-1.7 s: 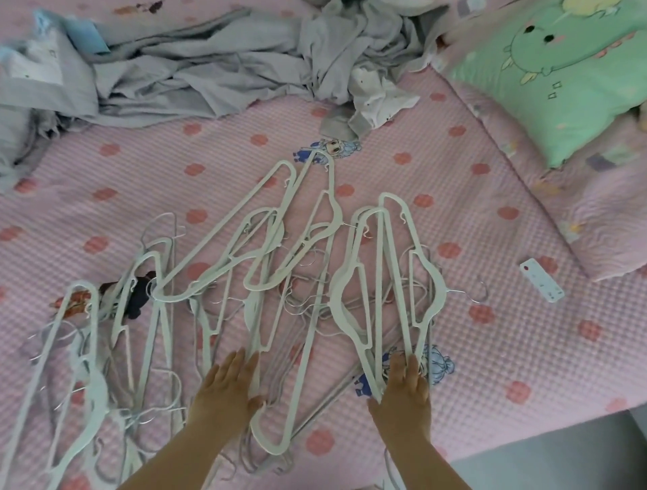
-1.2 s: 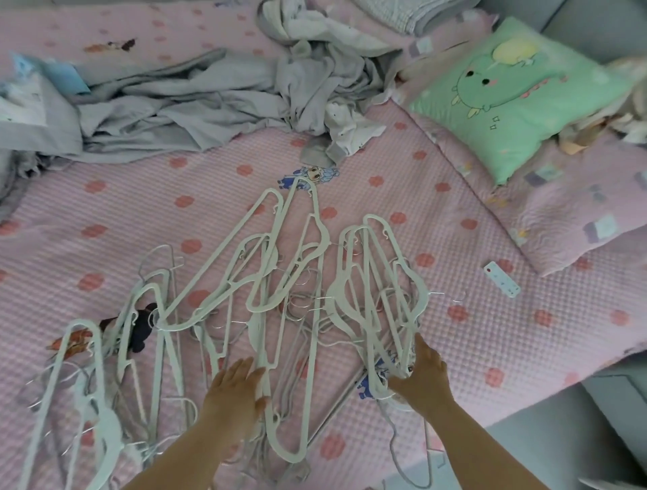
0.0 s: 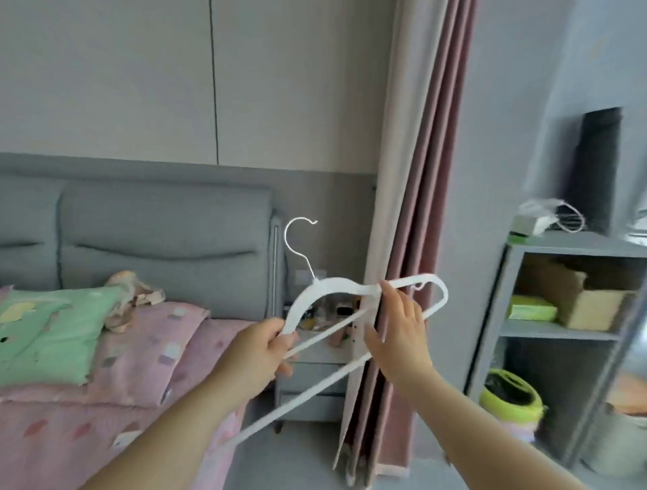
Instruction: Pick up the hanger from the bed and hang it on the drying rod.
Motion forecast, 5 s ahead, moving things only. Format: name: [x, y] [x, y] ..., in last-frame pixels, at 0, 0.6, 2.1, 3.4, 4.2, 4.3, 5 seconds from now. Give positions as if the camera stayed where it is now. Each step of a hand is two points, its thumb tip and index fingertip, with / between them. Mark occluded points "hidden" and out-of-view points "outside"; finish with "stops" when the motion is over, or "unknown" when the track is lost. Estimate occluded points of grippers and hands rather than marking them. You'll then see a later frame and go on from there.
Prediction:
white plastic hanger: [329, 338] outside outside outside stops
left hand: [289, 331]/[293, 346] outside outside outside outside outside outside
right hand: [365, 320]/[377, 274] outside outside outside [312, 412]/[311, 423] [273, 442]/[262, 451] outside

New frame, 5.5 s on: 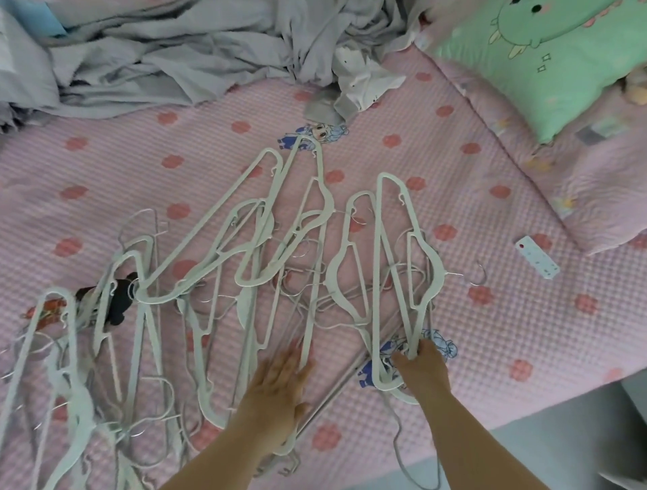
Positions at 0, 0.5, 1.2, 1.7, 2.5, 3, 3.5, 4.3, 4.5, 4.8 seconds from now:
white plastic hanger: [404, 278] [409, 271] outside hidden hidden hidden hidden hidden hidden hidden
left hand: [306, 379]/[295, 373] [309, 386]/[314, 343] outside unknown
right hand: [392, 351]/[404, 347] [428, 348]/[428, 337] outside unknown

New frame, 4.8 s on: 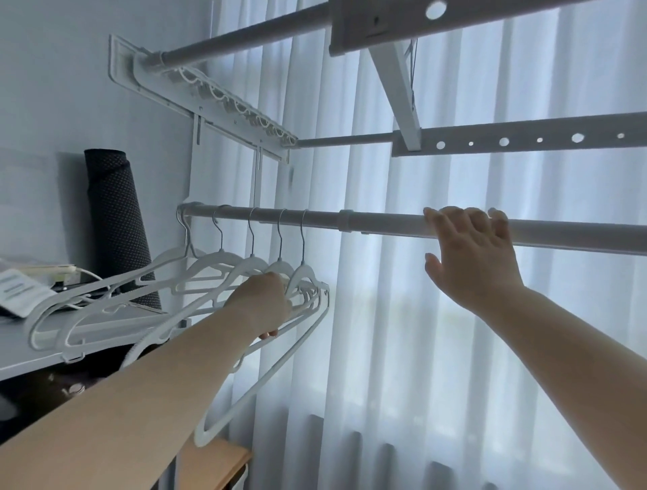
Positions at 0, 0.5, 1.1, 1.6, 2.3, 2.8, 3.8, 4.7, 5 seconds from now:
left hand: [281, 299]/[283, 297] [207, 330]/[210, 308] unknown
right hand: [429, 248]/[427, 201] [260, 264]/[261, 236] unknown

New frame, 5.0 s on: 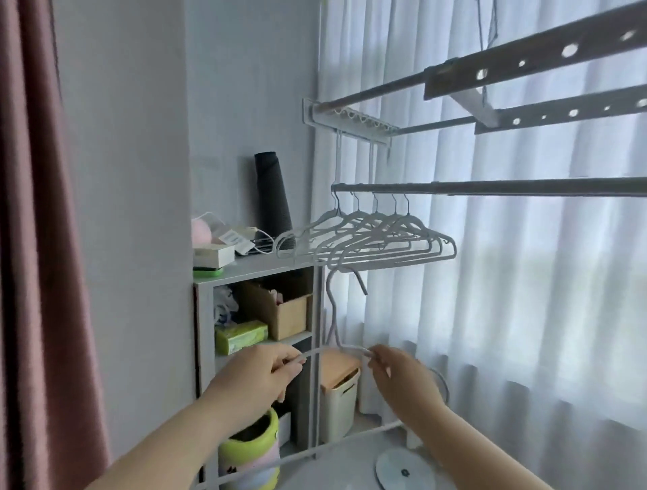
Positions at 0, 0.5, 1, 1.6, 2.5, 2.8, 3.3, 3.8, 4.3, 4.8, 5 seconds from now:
gray wire hanger: [334, 394] [399, 301] [404, 250] [418, 260] [403, 259] [394, 255] stops
left hand: [305, 351]/[317, 358] [372, 246]/[377, 252] [390, 208]/[391, 215] [408, 223]/[409, 226] [422, 215]/[414, 208] [356, 237]/[361, 237] [127, 413]/[145, 414] unknown
right hand: [370, 349]/[361, 350] [420, 265]/[417, 245] [462, 206]/[464, 184] [471, 204]/[470, 180] [453, 218]/[448, 205] [393, 234]/[385, 230] [262, 310]/[247, 310] outside unknown

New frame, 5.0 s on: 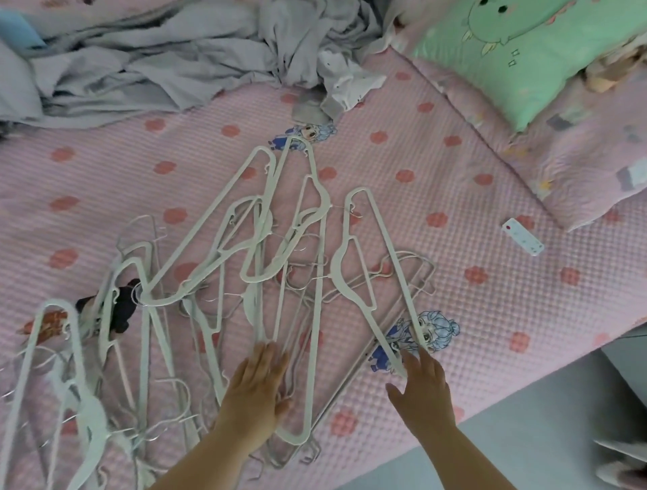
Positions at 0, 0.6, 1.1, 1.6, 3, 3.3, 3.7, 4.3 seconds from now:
white plastic hanger: [371, 278] [380, 283] [512, 266] hidden hidden hidden hidden hidden
left hand: [291, 384]/[279, 376] [299, 387]/[286, 340] [405, 345]/[398, 327] unknown
right hand: [383, 375]/[399, 337] [409, 376]/[433, 323] [547, 428]/[607, 353] unknown

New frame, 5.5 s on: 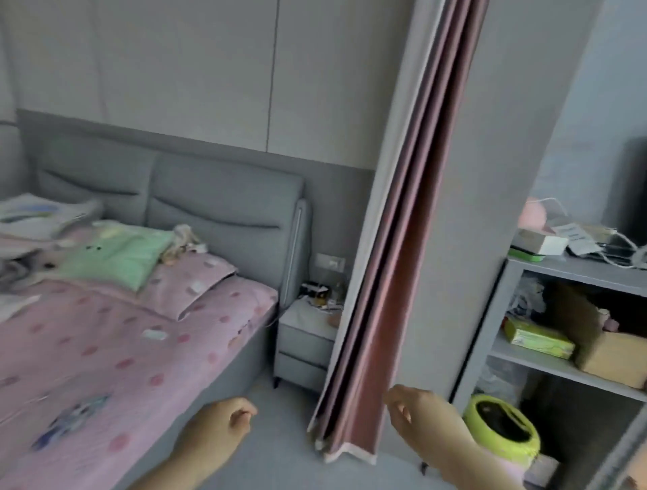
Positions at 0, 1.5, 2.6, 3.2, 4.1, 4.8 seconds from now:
white plastic hanger: hidden outside outside outside [194, 325] [529, 392]
left hand: [250, 409]/[258, 415] outside outside outside [113, 259]/[122, 261] [511, 314]/[523, 324]
right hand: [382, 395]/[369, 400] outside outside outside [204, 293]/[207, 284] [641, 355]/[622, 268]

